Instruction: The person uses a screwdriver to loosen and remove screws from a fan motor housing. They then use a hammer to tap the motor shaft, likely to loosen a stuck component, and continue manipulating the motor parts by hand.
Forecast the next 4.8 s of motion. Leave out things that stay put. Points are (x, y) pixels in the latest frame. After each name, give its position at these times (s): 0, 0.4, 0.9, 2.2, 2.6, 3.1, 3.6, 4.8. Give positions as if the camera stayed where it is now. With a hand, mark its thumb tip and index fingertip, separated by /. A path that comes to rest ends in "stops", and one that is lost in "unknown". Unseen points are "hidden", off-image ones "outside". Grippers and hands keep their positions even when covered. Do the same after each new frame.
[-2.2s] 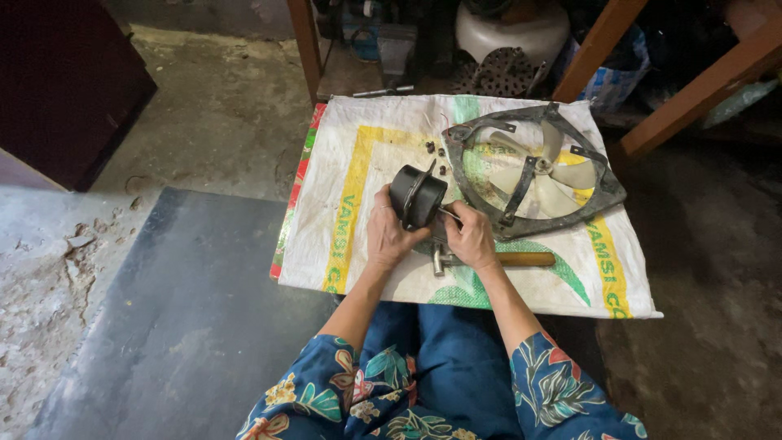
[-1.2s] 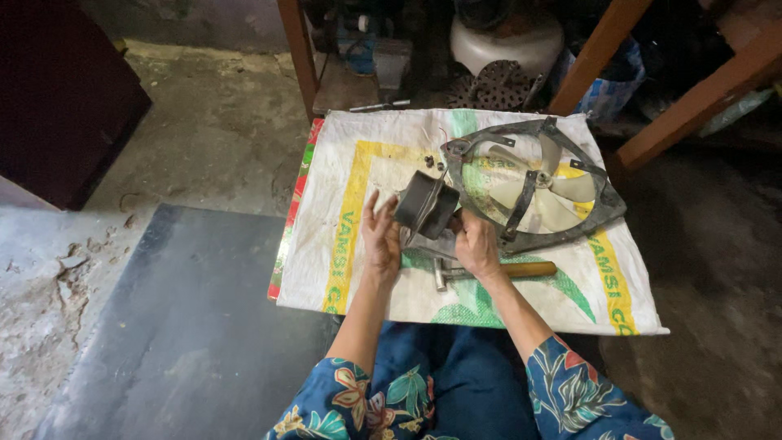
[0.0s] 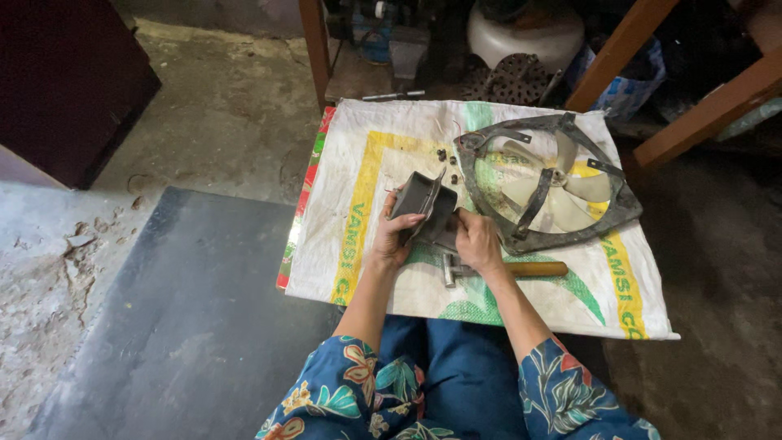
left hand: (415, 222)/(408, 185) (410, 218)/(404, 184) (410, 215)/(404, 186) (396, 209)/(404, 204) (397, 208)/(404, 204) (399, 207)/(400, 193) (404, 205)/(407, 192) (424, 218)/(401, 181)
right hand: (459, 217)/(452, 221) (457, 219)/(453, 218) (455, 219)/(454, 216) (455, 217)/(452, 213) (447, 217)/(445, 228) (447, 218)/(448, 229) (455, 222)/(457, 228) (478, 275)/(487, 260)

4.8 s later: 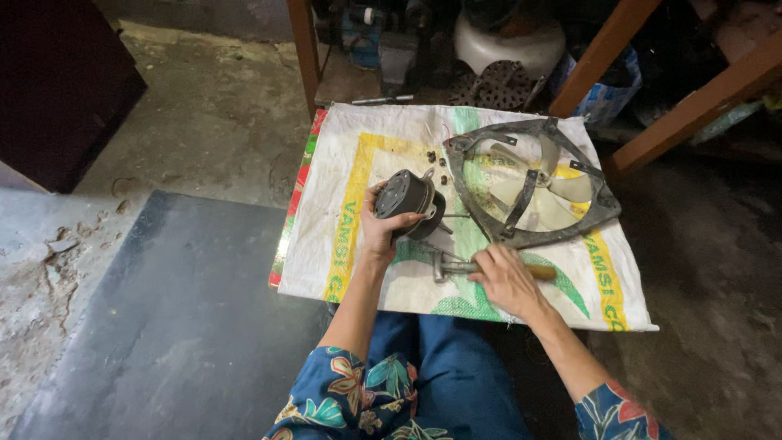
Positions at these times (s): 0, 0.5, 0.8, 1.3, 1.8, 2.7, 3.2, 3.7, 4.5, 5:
black round fan motor: (409, 204) (421, 205) (427, 203) (428, 203) (433, 205) (436, 201) stops
hammer with wooden handle: (495, 269) (519, 220) (520, 225) (522, 219) (526, 225) (527, 226) (515, 215) (514, 218) (506, 220) (500, 225)
left hand: (415, 220)/(392, 184) (439, 229)/(411, 179) (444, 228)/(420, 174) (442, 232)/(420, 174) (446, 234)/(423, 177) (447, 228)/(423, 169) stops
right hand: (468, 276)/(477, 262) (496, 207)/(499, 203) (489, 210)/(497, 204) (486, 203)/(499, 200) (491, 205)/(502, 204) (499, 205)/(508, 196) (488, 194)/(494, 189) (483, 195)/(492, 190) (474, 196)/(482, 197) (467, 201)/(479, 203)

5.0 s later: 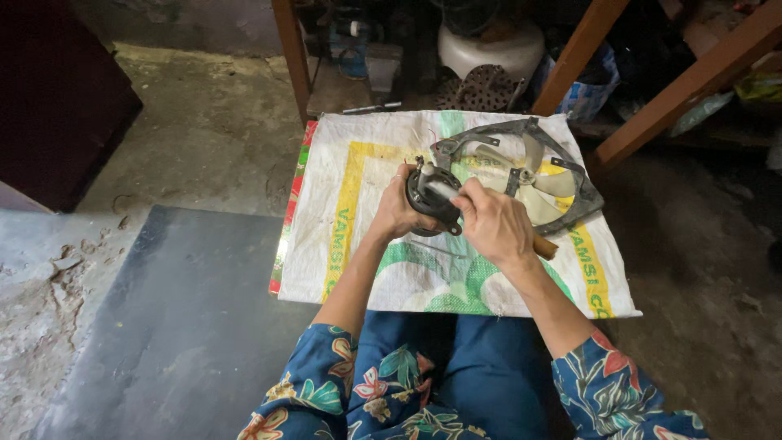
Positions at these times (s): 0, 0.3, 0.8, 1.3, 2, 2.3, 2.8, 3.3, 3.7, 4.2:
black round fan motor: (431, 198) (431, 199) (431, 197) (418, 193) (418, 198) (421, 199) (422, 213) (418, 210) stops
hammer with wooden handle: (487, 214) (486, 211) (493, 217) (503, 263) (484, 259) (484, 259) (484, 259) (484, 259) (484, 259) (491, 266)
left hand: (440, 226)/(418, 168) (440, 226)/(421, 169) (440, 227)/(421, 169) (433, 215)/(404, 167) (410, 185)/(407, 166) (376, 170)/(409, 165) (382, 181)/(402, 201) (391, 184)/(387, 225) (375, 189)/(367, 195) (399, 191)/(387, 174)
right hand: (455, 193)/(467, 195) (456, 191)/(467, 191) (468, 194)/(476, 197) (483, 245)/(490, 243) (425, 236)/(428, 175) (425, 231)/(432, 181) (443, 218)/(431, 188) (434, 191)/(427, 195) (435, 189)/(432, 192) (465, 262)/(476, 251)

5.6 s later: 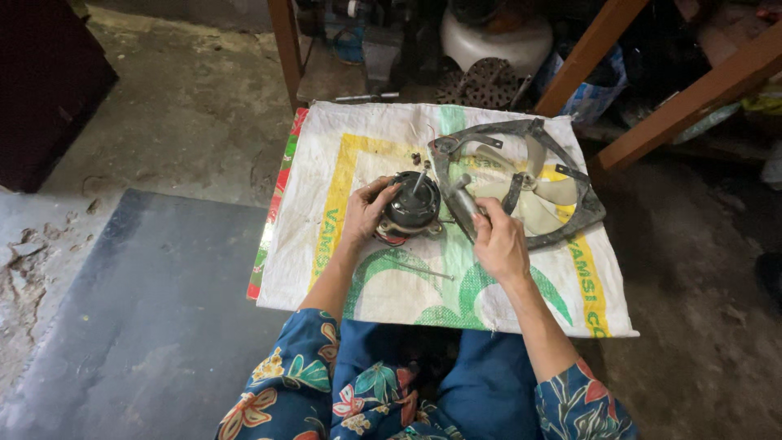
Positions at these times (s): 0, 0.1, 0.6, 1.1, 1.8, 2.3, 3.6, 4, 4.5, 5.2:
hammer with wooden handle: (489, 242) (485, 240) (471, 201) (464, 201) (461, 199) (472, 229) (475, 227) (463, 199) (463, 198) (473, 204)
right hand: (476, 215)/(477, 203) (476, 213)/(475, 204) (455, 171)/(453, 157) (442, 175)/(439, 164) (439, 173)/(435, 161) (468, 211)/(464, 194) (471, 204)/(466, 189) (444, 175)/(439, 162) (442, 170)/(439, 158) (460, 177)/(454, 165)

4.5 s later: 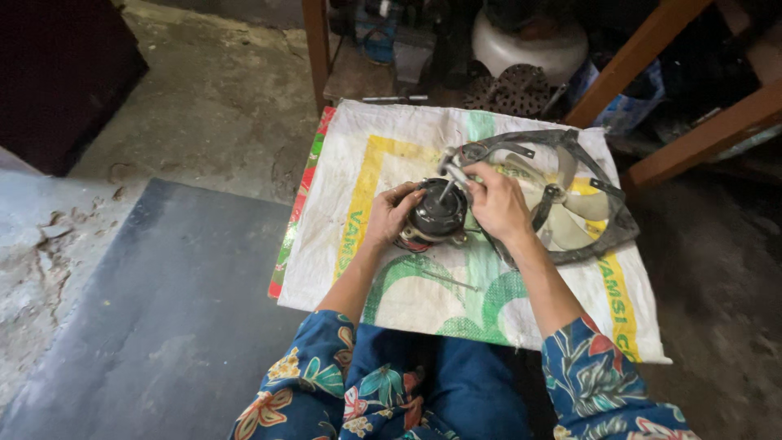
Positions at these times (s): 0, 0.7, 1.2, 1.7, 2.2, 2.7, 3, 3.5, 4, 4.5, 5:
hammer with wooden handle: (491, 210) (501, 217) (514, 245) (511, 247) (508, 240) (469, 233) (468, 231) (472, 234) (497, 275) (499, 275) (513, 258)
left hand: (419, 195)/(422, 189) (418, 196)/(422, 191) (418, 197)/(422, 192) (418, 197)/(421, 190) (400, 186)/(421, 192) (397, 188)/(417, 192) (398, 188)/(418, 190) (397, 189)/(417, 191) (414, 193)/(421, 190) stops
right hand: (470, 180)/(467, 167) (488, 188)/(482, 175) (504, 220)/(501, 206) (502, 222)/(499, 210) (497, 217)/(495, 205) (446, 211)/(443, 201) (444, 209)/(442, 199) (452, 210)/(448, 201) (474, 250)/(470, 236) (475, 249)/(473, 235) (501, 237)/(500, 222)

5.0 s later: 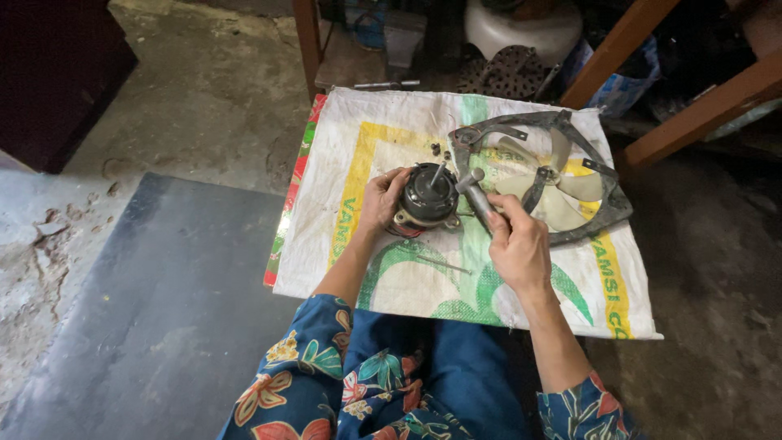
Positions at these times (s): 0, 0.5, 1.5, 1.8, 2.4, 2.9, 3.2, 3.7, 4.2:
hammer with wooden handle: (503, 235) (502, 240) (501, 208) (486, 201) (482, 198) (465, 210) (459, 214) (477, 214) (516, 278)
left hand: (405, 175)/(411, 172) (403, 176)/(411, 169) (404, 176)/(410, 171) (405, 175)/(411, 170) (404, 174)/(411, 169) (392, 171)/(408, 175) (389, 172)/(408, 176) (389, 168)/(411, 171) (407, 174)/(413, 170)
right hand: (491, 215)/(490, 200) (491, 215)/(488, 203) (491, 186)/(489, 175) (466, 173)/(465, 164) (463, 170)/(461, 164) (442, 187)/(439, 181) (431, 191)/(429, 183) (460, 196)/(458, 180) (487, 266)/(495, 246)

